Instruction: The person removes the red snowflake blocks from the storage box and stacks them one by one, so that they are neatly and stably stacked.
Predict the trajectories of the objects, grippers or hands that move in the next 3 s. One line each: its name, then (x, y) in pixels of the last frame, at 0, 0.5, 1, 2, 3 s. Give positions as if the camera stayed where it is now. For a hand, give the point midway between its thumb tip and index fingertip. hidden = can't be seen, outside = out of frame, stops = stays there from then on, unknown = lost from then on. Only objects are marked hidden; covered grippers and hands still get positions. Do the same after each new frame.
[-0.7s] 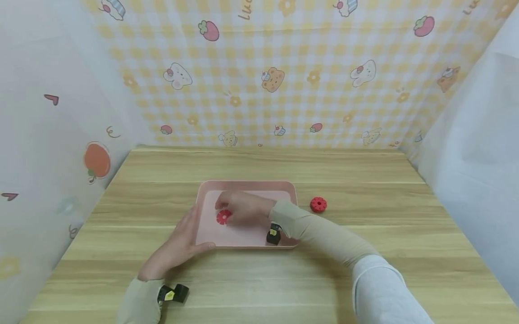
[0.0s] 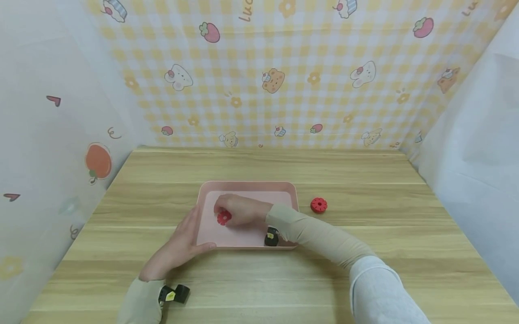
red snowflake block: (223, 217) (226, 214) (242, 206) (297, 189) (320, 200)
right hand: (218, 221) (221, 218) (234, 210) (289, 190) (315, 201)

